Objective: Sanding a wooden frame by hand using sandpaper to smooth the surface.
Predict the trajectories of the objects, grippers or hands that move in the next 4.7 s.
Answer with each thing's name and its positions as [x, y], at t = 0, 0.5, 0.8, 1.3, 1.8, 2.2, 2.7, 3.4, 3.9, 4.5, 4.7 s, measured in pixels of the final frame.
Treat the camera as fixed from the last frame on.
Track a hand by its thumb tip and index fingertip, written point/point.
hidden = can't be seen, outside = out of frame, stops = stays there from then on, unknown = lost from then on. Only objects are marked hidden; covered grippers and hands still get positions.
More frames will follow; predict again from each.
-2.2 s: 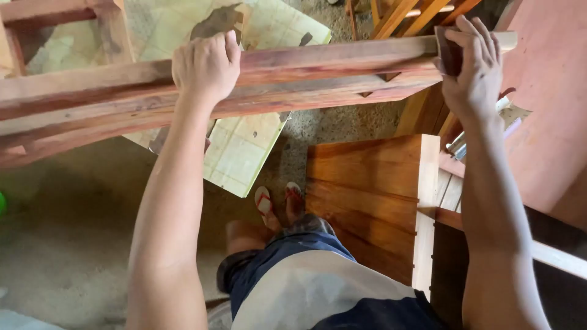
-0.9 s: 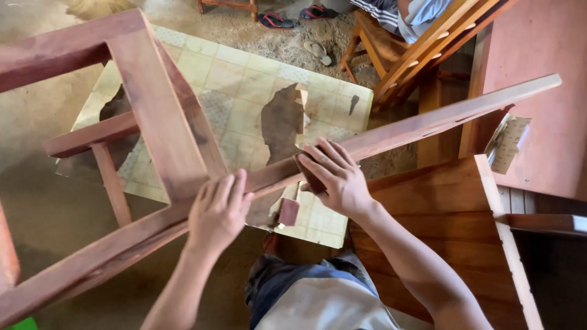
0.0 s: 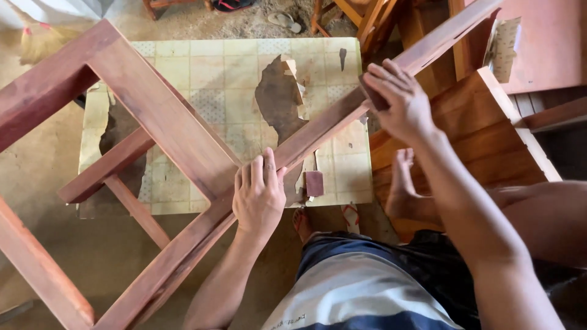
dark red folded sandpaper: [373, 92] [377, 94] [355, 110] [389, 80] [405, 76] [401, 67] [402, 72] [401, 72] [370, 94] [353, 121] [277, 184]
left hand: [282, 164]/[267, 149] [280, 171]/[271, 156] [235, 167]/[221, 154] [242, 165]/[229, 154] [242, 160]/[230, 152] [238, 160]/[232, 153] [241, 163]/[229, 156] [237, 163]/[228, 157] [219, 165]/[219, 158] [212, 170]/[216, 162] [199, 178]/[204, 168]
right hand: [365, 100]/[366, 76] [379, 102]/[366, 93] [359, 114]/[343, 104] [404, 101]/[385, 74] [420, 88]/[400, 70] [407, 75]/[396, 58] [391, 80]/[387, 64] [399, 77]/[390, 60] [369, 90]/[359, 84] [360, 118]/[344, 112] [285, 190]/[271, 179]

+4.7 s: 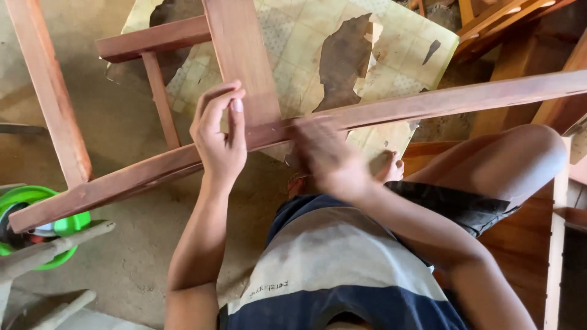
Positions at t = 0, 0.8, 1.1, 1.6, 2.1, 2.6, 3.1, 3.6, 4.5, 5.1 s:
dark red folded sandpaper: [305, 145] [307, 136] [451, 104] [451, 100] [529, 76] [502, 70] [441, 82] [361, 127] [159, 175] [203, 166]
left hand: [236, 99]/[245, 92] [173, 127]/[182, 157] [175, 124]/[185, 156] [171, 125]/[177, 155] [401, 126]/[418, 92] [322, 152]/[317, 122] [151, 182]/[106, 169] [183, 161]/[158, 141] [150, 180]/[161, 173] [189, 180]/[203, 160]
right hand: [309, 155]/[302, 137] [317, 142]/[297, 123] [466, 119]/[455, 90] [472, 125]/[446, 88] [525, 78]/[536, 57] [499, 64]/[499, 45] [440, 81]/[437, 63] [369, 131]/[351, 115] [319, 112]/[319, 97] [317, 109]/[322, 100]

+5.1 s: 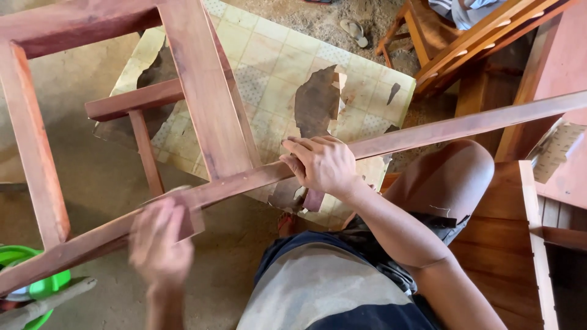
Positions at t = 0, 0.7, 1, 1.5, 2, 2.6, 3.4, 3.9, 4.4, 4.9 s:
dark red folded sandpaper: [178, 215] [229, 207] [228, 205] [227, 200] [260, 196] [233, 195] [200, 197] [197, 198] [161, 236] [2, 297]
left hand: [165, 229]/[178, 209] [224, 216]/[225, 198] [244, 199]/[246, 185] [232, 200]/[240, 190] [262, 199]/[267, 190] [230, 206]/[232, 191] [197, 201]/[198, 183] [204, 200]/[209, 189] [154, 241]/[174, 219] [17, 286]/[39, 263]
right hand: [282, 155]/[287, 146] [283, 161]/[295, 152] [281, 159]/[292, 152] [293, 154]/[290, 146] [293, 146]/[309, 152] [292, 147]/[298, 141] [295, 143]/[297, 146] [293, 144]/[299, 146] stops

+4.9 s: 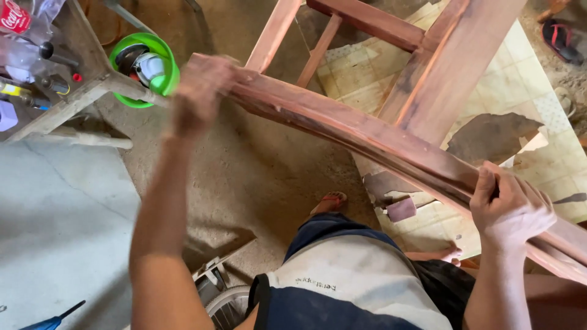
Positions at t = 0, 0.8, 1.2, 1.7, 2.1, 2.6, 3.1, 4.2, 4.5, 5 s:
dark red folded sandpaper: [209, 75] [260, 89] [342, 132] [445, 185] [504, 214] [488, 207] [493, 206] [550, 238] [430, 175] [441, 185]
left hand: [221, 77]/[240, 74] [263, 90]/[279, 82] [389, 195]/[378, 191] [381, 114]/[348, 126] [378, 106]/[349, 124] [373, 106]/[348, 124] [370, 105]/[349, 123] [368, 105]/[349, 124] stops
right hand: [490, 164]/[487, 167] [486, 169]/[483, 172] [398, 192]/[396, 181] [438, 204]/[435, 195] [494, 230]/[499, 203] [489, 228]/[482, 194] [474, 217]/[484, 192] [530, 240]/[544, 227] [417, 182]/[428, 164] [420, 191]/[441, 173]

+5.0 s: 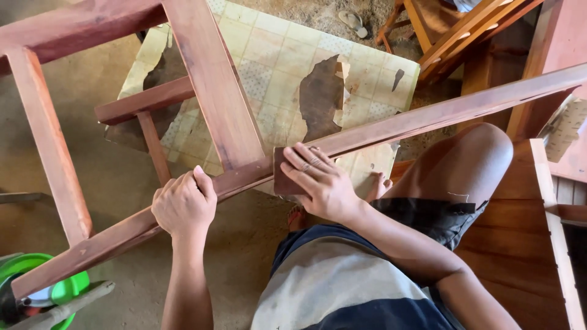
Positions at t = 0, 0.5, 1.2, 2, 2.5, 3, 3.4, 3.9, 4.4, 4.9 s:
dark red folded sandpaper: [292, 171] [288, 176] [306, 169] [351, 147] [357, 144] [404, 124] [317, 150] [279, 164] stops
right hand: [287, 188]/[281, 167] [288, 190]/[277, 173] [316, 185]/[297, 165] [352, 158]/[343, 143] [359, 160]/[348, 138] [393, 138]/[395, 117] [318, 156]/[308, 142] [271, 183]/[268, 159] [273, 179]/[267, 159] [276, 174]/[268, 160]

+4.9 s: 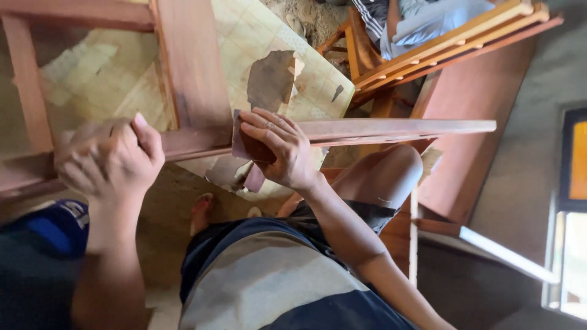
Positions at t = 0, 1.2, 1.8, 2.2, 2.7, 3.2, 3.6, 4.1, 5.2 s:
dark red folded sandpaper: [251, 138] [253, 134] [354, 130] [327, 134] [301, 139] [300, 139] [299, 139] [303, 139] [303, 143]
left hand: [132, 113]/[131, 155] [135, 115]/[131, 144] [130, 116]/[133, 143] [123, 115]/[124, 148] [116, 118]/[117, 149] [114, 118]/[115, 150] [106, 117]/[110, 155] [113, 122]/[116, 151] [116, 121]/[118, 152]
right hand: [247, 145]/[243, 127] [256, 140]/[244, 125] [347, 137]/[352, 123] [327, 144]/[320, 124] [300, 152]/[299, 129] [299, 154]/[300, 130] [303, 152]/[297, 130] [303, 154]/[301, 129] [298, 158]/[299, 133]

